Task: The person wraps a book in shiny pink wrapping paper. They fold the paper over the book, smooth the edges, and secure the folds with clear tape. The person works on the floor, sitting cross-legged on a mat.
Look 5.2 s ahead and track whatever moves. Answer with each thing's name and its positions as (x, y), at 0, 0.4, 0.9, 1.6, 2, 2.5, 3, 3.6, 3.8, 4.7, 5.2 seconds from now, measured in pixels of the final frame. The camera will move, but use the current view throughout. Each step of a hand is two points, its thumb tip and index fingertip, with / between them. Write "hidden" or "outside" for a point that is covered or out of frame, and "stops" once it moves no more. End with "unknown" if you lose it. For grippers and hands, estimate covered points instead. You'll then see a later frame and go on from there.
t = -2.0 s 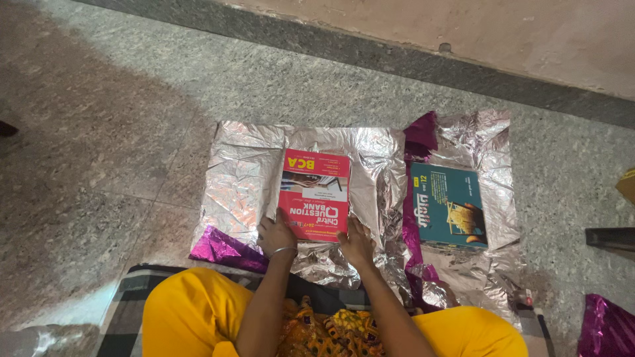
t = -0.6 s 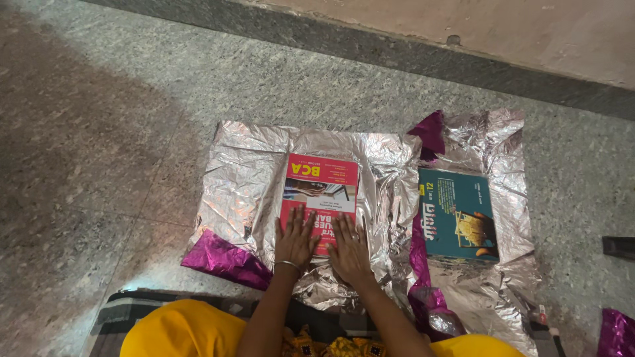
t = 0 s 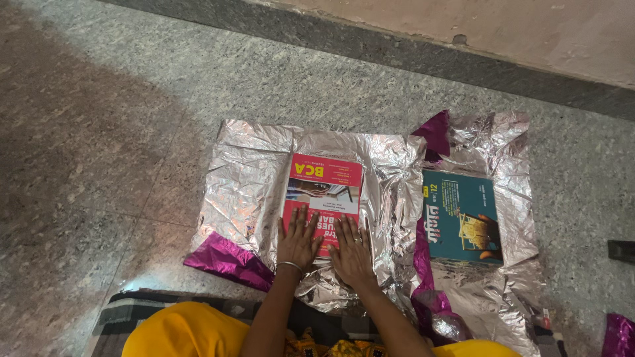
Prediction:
left hand: (323, 236)/(316, 211) (322, 236)/(317, 210) (322, 236)/(317, 210) (322, 237)/(317, 210) (323, 237)/(317, 211) (322, 236)/(316, 211) (322, 236)/(316, 211) (306, 251)/(311, 223) (305, 262)/(303, 238) (279, 245)/(281, 242) (285, 245)/(269, 238)
right hand: (329, 245)/(338, 219) (328, 245)/(339, 220) (328, 245)/(338, 220) (329, 246)/(339, 220) (329, 245)/(338, 220) (328, 245)/(338, 220) (328, 245)/(337, 221) (334, 257)/(337, 227) (336, 264)/(340, 238) (388, 284)/(392, 274) (411, 228)/(413, 224)

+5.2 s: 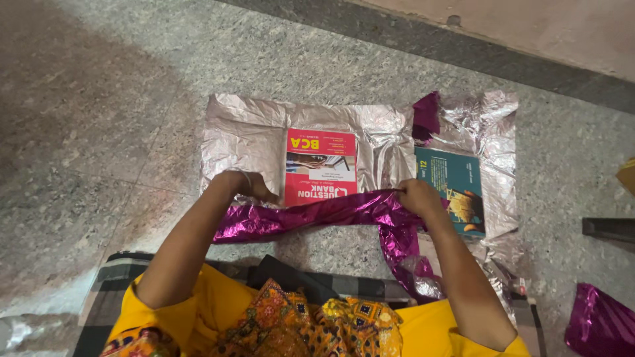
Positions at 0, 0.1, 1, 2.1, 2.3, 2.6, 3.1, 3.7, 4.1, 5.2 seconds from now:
red BCA question bank book: (320, 173) (320, 173) (320, 173) (328, 154) (325, 161) (312, 182) (319, 165) stops
pink and silver wrapping sheet: (310, 169) (309, 166) (308, 168) (320, 160) (319, 168) (309, 181) (304, 187) (309, 193) (306, 172) (305, 168)
left hand: (278, 205)/(263, 202) (279, 217)/(265, 210) (287, 177)/(286, 162) (321, 220)/(329, 177) (310, 255)/(322, 245) (248, 241)/(250, 235) (198, 247)/(191, 239) (204, 180)/(203, 176) (294, 202)/(300, 179) (301, 232)/(314, 210)
right hand: (398, 195)/(400, 192) (398, 193)/(400, 190) (316, 215)/(321, 189) (365, 241)/(359, 231) (343, 273)/(337, 258) (392, 248)/(375, 205) (413, 263)/(413, 261) (405, 215)/(409, 215) (392, 199)/(407, 176) (403, 199)/(415, 183)

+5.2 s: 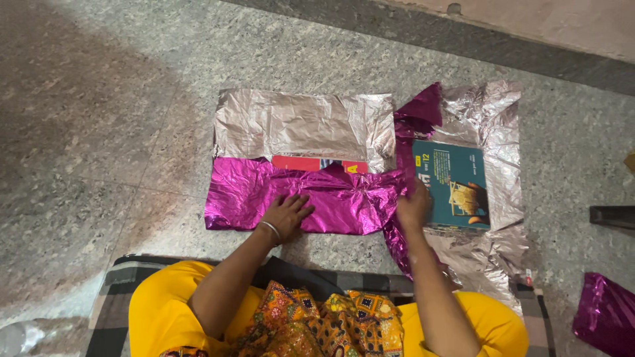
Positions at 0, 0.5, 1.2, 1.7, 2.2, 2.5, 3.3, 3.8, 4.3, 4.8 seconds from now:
red BCA question bank book: (319, 166) (319, 166) (319, 166) (319, 166) (319, 166) (319, 166) (319, 166) (319, 166) (308, 150) (307, 172)
pink and silver wrapping sheet: (303, 164) (302, 164) (305, 163) (304, 161) (307, 159) (318, 163) (305, 152) (301, 151) (320, 162) (308, 177)
teal maths textbook: (451, 184) (451, 184) (451, 184) (449, 180) (471, 184) (486, 192) (479, 185) stops
crumpled pink and silver wrapping sheet: (458, 192) (458, 192) (458, 192) (456, 188) (476, 193) (489, 199) (481, 194) stops
left hand: (301, 229)/(313, 206) (301, 231)/(311, 206) (297, 222)/(300, 195) (296, 223)/(299, 194) (293, 223)/(298, 194) (293, 219)/(297, 190) (232, 169)/(215, 150) (297, 189)/(293, 164) (295, 202)/(292, 177) (247, 191)/(235, 172)
right hand: (403, 192)/(414, 174) (398, 227)/(400, 216) (414, 192)/(412, 174) (386, 215)/(416, 176) (409, 212)/(423, 175) (424, 219)/(440, 186) (325, 227)/(323, 191) (332, 190)/(330, 165) (335, 192)/(341, 162) (339, 221)/(347, 188)

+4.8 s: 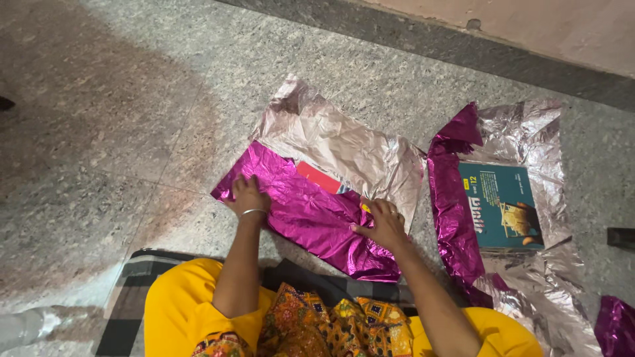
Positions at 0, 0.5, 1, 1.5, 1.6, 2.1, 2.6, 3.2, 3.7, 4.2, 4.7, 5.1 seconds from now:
red BCA question bank book: (327, 183) (334, 190) (341, 189) (343, 191) (343, 191) (343, 191) (343, 191) (343, 191) (348, 188) (342, 181) hidden hidden
pink and silver wrapping sheet: (325, 186) (326, 190) (326, 185) (327, 187) (327, 187) (327, 187) (327, 187) (327, 187) (336, 186) (326, 178) (329, 214) (340, 246)
teal maths textbook: (500, 205) (500, 205) (507, 213) (506, 201) (507, 202) (536, 222) (545, 237) (566, 256) (573, 267) stops
crumpled pink and silver wrapping sheet: (503, 214) (503, 214) (509, 220) (508, 210) (509, 210) (538, 232) (553, 246) (569, 248) (571, 258) stops
left hand: (265, 196)/(254, 177) (318, 210)/(323, 191) (319, 206)/(323, 188) (318, 209)/(322, 189) (318, 211)/(323, 191) (319, 211)/(324, 192) (321, 212)/(326, 192) (320, 211)/(325, 191) (301, 230)/(303, 221) (313, 235)/(318, 215) (331, 239)/(311, 239) (286, 212)/(272, 224)
right hand: (354, 233)/(364, 200) (362, 221)/(365, 199) (436, 235)/(459, 204) (447, 225)/(458, 194) (460, 229)/(462, 202) (538, 290)/(507, 265) (448, 262)/(443, 243) (547, 279)/(574, 286) (334, 273)/(331, 235) (348, 251)/(337, 224) (376, 272)/(354, 259) (378, 247)/(369, 239)

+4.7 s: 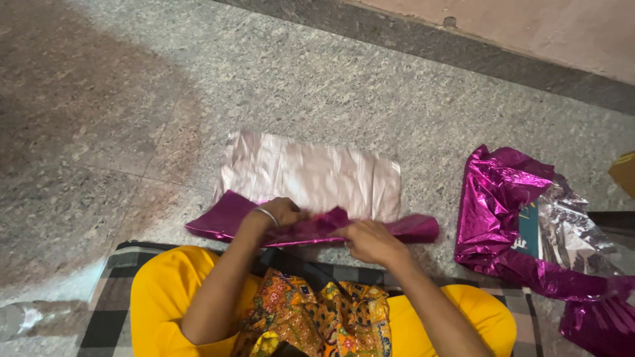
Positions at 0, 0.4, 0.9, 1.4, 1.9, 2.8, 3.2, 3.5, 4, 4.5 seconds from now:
pink and silver wrapping sheet: (313, 196) (323, 227) (317, 231) (317, 233) (322, 217) (327, 191) (326, 184) (319, 208) (322, 209) (319, 215)
left hand: (314, 217)/(295, 221) (272, 194)/(258, 207) (302, 203)/(305, 187) (282, 177)/(283, 165) (257, 160)/(257, 150) (309, 207)/(308, 199) (300, 174)/(293, 150) (324, 180)/(331, 174) (246, 164)/(221, 155) (236, 181)/(241, 180)
right hand: (355, 243)/(335, 233) (357, 223)/(349, 217) (340, 215)/(337, 200) (333, 220)/(335, 196) (351, 205)/(342, 184) (325, 226)/(325, 215) (332, 222)/(337, 216) (301, 244)/(300, 226) (344, 202)/(351, 174) (342, 227)/(347, 213)

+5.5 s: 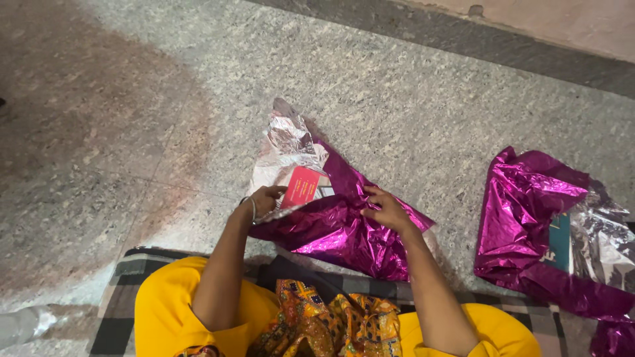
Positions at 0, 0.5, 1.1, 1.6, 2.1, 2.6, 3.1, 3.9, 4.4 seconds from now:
pink and silver wrapping sheet: (332, 208) (337, 211) (332, 204) (332, 216) (340, 220) (326, 221) (322, 222) (332, 223) (329, 222)
left hand: (271, 205)/(287, 191) (269, 194)/(274, 187) (317, 238)/(313, 203) (303, 200)/(304, 198) (289, 179)/(294, 169) (271, 185)/(268, 183) (268, 199)/(269, 195) (278, 178)/(274, 176) (272, 190)/(272, 188)
right hand: (362, 214)/(366, 204) (354, 209)/(362, 202) (347, 181)/(361, 159) (360, 235)/(350, 230) (380, 223)/(376, 232) (390, 236)/(383, 223) (352, 209)/(357, 220) (375, 214)/(382, 207) (376, 203)/(378, 199)

